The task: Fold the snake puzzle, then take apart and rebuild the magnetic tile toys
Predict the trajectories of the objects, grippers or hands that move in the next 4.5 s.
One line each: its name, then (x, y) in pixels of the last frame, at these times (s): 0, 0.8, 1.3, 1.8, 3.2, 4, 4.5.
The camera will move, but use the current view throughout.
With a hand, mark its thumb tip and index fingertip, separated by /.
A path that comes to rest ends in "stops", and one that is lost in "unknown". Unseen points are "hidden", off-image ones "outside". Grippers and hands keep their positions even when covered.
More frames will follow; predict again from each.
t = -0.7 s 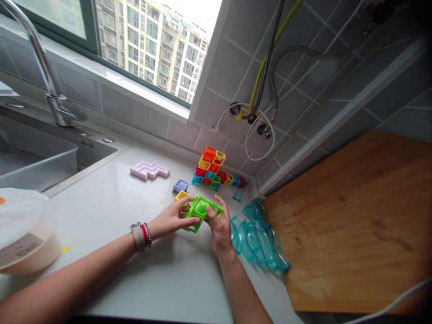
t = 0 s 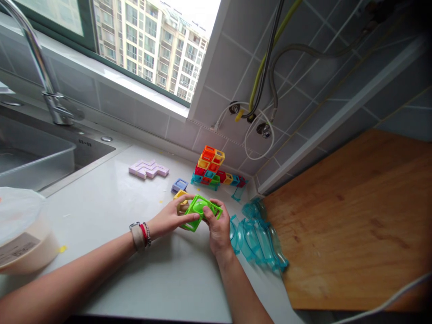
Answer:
single green cube: (215, 182) (215, 182) (215, 182) (212, 185) (220, 190) (234, 198) (223, 224)
row of red, yellow and teal cubes: (231, 179) (231, 179) (231, 179) (231, 178) (242, 185) (238, 186) (238, 186)
left hand: (199, 216)/(197, 200) (202, 223)/(202, 211) (201, 221)/(201, 210) (201, 221)/(201, 210) (201, 222)/(201, 210) (201, 219)/(201, 211) (197, 210)/(201, 202)
right hand: (207, 209)/(213, 202) (233, 176)/(229, 175) (215, 176)/(213, 176) (210, 182)/(212, 179) (221, 187)/(222, 186) (237, 190)/(237, 192) (229, 210)/(229, 209)

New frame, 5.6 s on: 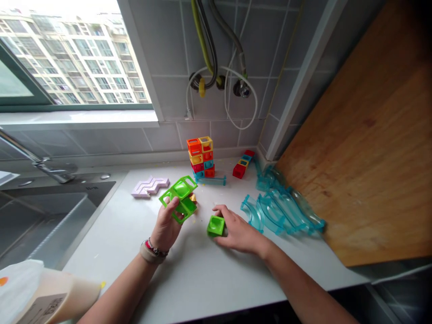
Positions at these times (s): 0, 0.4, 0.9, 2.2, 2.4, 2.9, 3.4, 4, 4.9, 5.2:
green multi-cube assembly: (180, 198) (194, 204) (203, 210) (205, 217) (206, 220) (206, 222) (207, 226) (203, 231) (204, 233) (205, 234)
single green cube: (216, 226) (216, 217) (216, 220) (214, 227) (214, 230) (215, 232) (215, 235) (212, 241) stops
left hand: (180, 197)/(185, 187) (197, 208)/(196, 198) (204, 213)/(203, 203) unknown
right hand: (216, 241)/(211, 213) (212, 225)/(214, 208) (212, 222)/(218, 204) (216, 213)/(216, 199) (215, 216)/(213, 202) (216, 215)/(214, 207) (213, 220)/(215, 208) (210, 224)/(211, 213) (208, 227)/(212, 217) (208, 227)/(212, 215)

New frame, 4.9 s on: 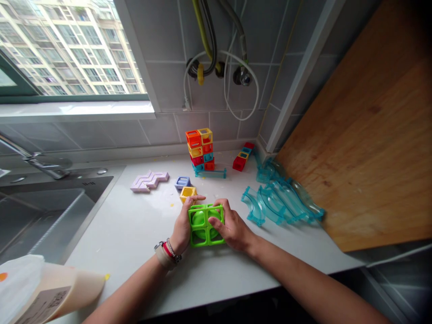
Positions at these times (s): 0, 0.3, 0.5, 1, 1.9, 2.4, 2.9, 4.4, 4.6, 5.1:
green multi-cube assembly: (207, 225) (207, 225) (207, 225) (208, 223) (216, 267) (201, 272) (193, 256) (198, 268) stops
left hand: (190, 196)/(203, 200) (190, 197)/(203, 201) (191, 197)/(203, 201) (191, 197)/(204, 201) (230, 290)/(204, 241) (213, 281)/(194, 246) (187, 253)/(189, 240) (198, 271)/(190, 248) (199, 271)/(191, 248) (200, 274)/(191, 249)
right hand: (210, 219)/(214, 209) (210, 219)/(213, 208) (211, 219)/(213, 208) (213, 214)/(213, 205) (225, 265)/(223, 239) (249, 254)/(229, 237) (245, 249)/(231, 247) (236, 251)/(230, 251) stops

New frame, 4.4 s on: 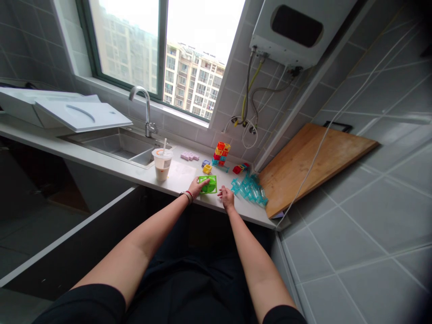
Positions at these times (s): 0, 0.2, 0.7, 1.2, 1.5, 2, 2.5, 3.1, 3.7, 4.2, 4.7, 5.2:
green multi-cube assembly: (207, 184) (207, 184) (207, 185) (208, 185) (209, 187) (210, 187) (219, 191) (226, 182) (218, 183) (215, 186) stops
left hand: (210, 180)/(205, 180) (210, 180)/(206, 180) (211, 180)/(206, 180) (211, 181)/(207, 180) (208, 179)/(208, 178) (213, 184)/(208, 179) (209, 177)/(211, 183) (216, 189)/(212, 186) (212, 182)/(210, 179) (212, 186)/(208, 183) (213, 187)/(212, 184) (213, 187)/(212, 185)
right hand: (223, 186)/(219, 192) (223, 186)/(219, 191) (223, 186)/(219, 191) (222, 186)/(218, 192) (217, 189)/(216, 194) (222, 187)/(219, 193) (232, 185)/(225, 188) (236, 185)/(232, 187) (217, 192)/(220, 188) (219, 191)/(219, 188) (221, 188)/(219, 189) (222, 189)/(220, 189)

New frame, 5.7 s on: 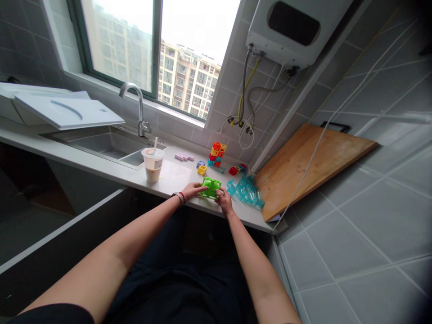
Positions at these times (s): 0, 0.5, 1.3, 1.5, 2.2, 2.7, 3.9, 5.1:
green multi-cube assembly: (211, 189) (208, 189) (210, 184) (209, 181) (205, 181) stops
left hand: (208, 189)/(207, 188) (208, 188)/(206, 188) (211, 188)/(208, 187) (209, 184)/(207, 181) (199, 161)/(200, 163) (199, 172)/(200, 168) (194, 173)/(197, 167) (200, 170)/(202, 169)

